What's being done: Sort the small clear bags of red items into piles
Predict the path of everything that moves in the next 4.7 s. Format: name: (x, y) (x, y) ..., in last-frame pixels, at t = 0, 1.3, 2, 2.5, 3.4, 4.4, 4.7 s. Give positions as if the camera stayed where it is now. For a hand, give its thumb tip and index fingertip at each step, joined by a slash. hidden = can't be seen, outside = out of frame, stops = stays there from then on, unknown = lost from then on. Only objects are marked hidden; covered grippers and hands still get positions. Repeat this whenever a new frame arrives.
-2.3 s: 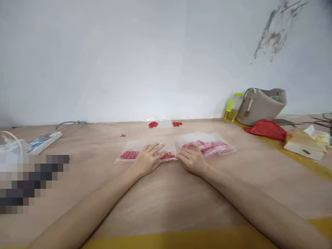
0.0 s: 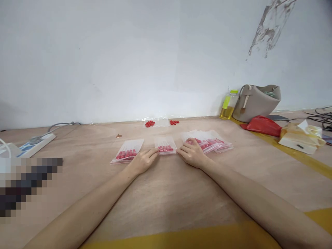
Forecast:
clear bag of red items: (165, 146) (167, 145) (164, 147) (165, 147) (165, 148) (139, 146) (139, 146)
clear bag of red items: hidden hidden hidden hidden (192, 140) (169, 143) (167, 144)
left hand: (156, 155)/(160, 154) (156, 155)/(160, 153) (164, 158)/(168, 155) (161, 156)/(166, 154) (158, 154)/(163, 151) (163, 161)/(165, 156) (163, 155)/(163, 156)
right hand: (180, 150)/(179, 153) (178, 152)/(178, 153) (170, 155)/(170, 156) (174, 154)/(171, 154) (174, 160)/(176, 155) (177, 153)/(165, 149) (178, 152)/(173, 146)

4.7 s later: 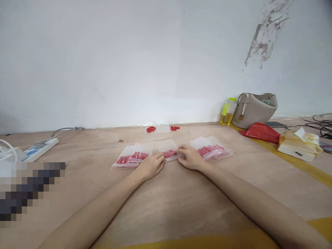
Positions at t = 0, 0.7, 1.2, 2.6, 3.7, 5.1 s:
clear bag of red items: (168, 150) (168, 149) (170, 150) (174, 152) (147, 153) (144, 152)
clear bag of red items: hidden hidden hidden (198, 146) (197, 149) (171, 150)
left hand: (164, 161)/(164, 162) (161, 158)/(164, 157) (161, 159)/(164, 158) (162, 161)/(165, 161) (147, 162)/(148, 156) (164, 158)/(165, 158)
right hand: (179, 157)/(174, 152) (182, 157)/(176, 155) (183, 158)/(183, 159) (187, 157)/(189, 160) (203, 156)/(194, 154) (181, 157)/(183, 157)

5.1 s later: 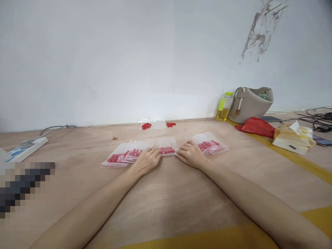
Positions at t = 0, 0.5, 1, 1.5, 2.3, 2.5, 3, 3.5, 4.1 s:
clear bag of red items: (167, 147) (166, 146) (165, 147) (169, 147) (169, 148) (169, 150) (167, 147) (144, 148) (146, 147)
clear bag of red items: hidden hidden hidden hidden hidden hidden (198, 143) (195, 145) (169, 146)
left hand: (160, 155)/(160, 155) (161, 156)/(163, 154) (159, 156)/(161, 155) (161, 156)/(162, 154) (169, 158)/(171, 158) (167, 158)/(171, 158) (160, 154)/(165, 153) (141, 160)/(143, 153) (168, 157)/(170, 156)
right hand: (177, 154)/(178, 154) (165, 154)/(166, 155) (171, 151)/(171, 152) (180, 152)/(182, 154) (174, 156)/(172, 156) (176, 155)/(176, 157) (179, 155)/(185, 155) (199, 157)/(190, 149) (180, 157)/(175, 148)

